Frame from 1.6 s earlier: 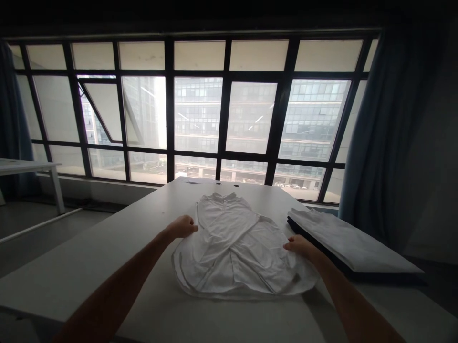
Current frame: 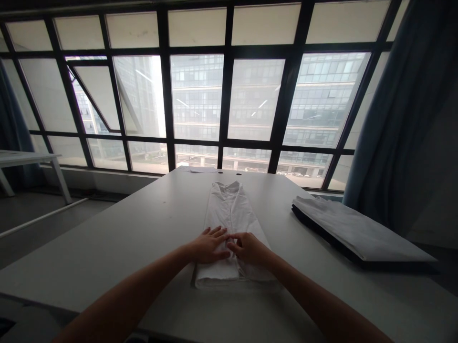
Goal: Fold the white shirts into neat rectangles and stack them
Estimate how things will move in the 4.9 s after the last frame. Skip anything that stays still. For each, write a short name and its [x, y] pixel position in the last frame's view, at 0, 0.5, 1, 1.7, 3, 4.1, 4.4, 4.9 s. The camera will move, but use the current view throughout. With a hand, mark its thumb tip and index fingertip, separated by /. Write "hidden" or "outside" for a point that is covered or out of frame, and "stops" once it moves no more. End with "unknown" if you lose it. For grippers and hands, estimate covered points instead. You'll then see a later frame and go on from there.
white shirt: [233, 232] [234, 235] [235, 258] [232, 251] [230, 230] [236, 230] stops
left hand: [231, 256]/[232, 235] [234, 264]/[234, 239] [231, 250]/[232, 251] [240, 266]/[244, 245] [237, 256]/[244, 246] [243, 237]/[244, 224] [241, 225]/[242, 215] [237, 223]/[236, 213]
right hand: [229, 243]/[225, 241] [238, 251]/[238, 232] [238, 254]/[236, 249] [239, 228]/[236, 219] unknown

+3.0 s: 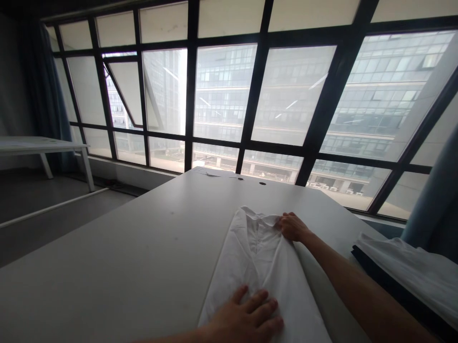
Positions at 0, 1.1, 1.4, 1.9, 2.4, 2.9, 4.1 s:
white shirt: [258, 281] [262, 270] [261, 263] [265, 275] [268, 287] [269, 283] [274, 321]
left hand: outside/[285, 325] [286, 313]/[283, 277] [278, 278]/[276, 256] [272, 277]/[268, 252] outside/[269, 293] [228, 283]/[239, 271] [215, 342]/[239, 323]

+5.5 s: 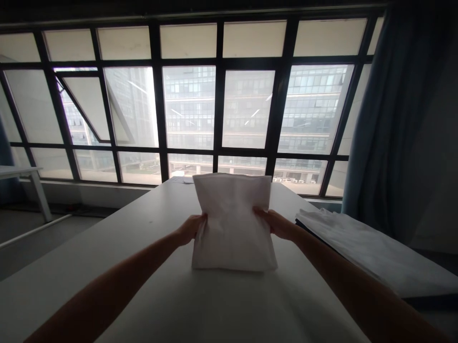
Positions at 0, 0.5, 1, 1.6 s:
white shirt: [233, 222] [231, 239] stops
right hand: [253, 212]/[251, 218] [247, 222]/[248, 223] unknown

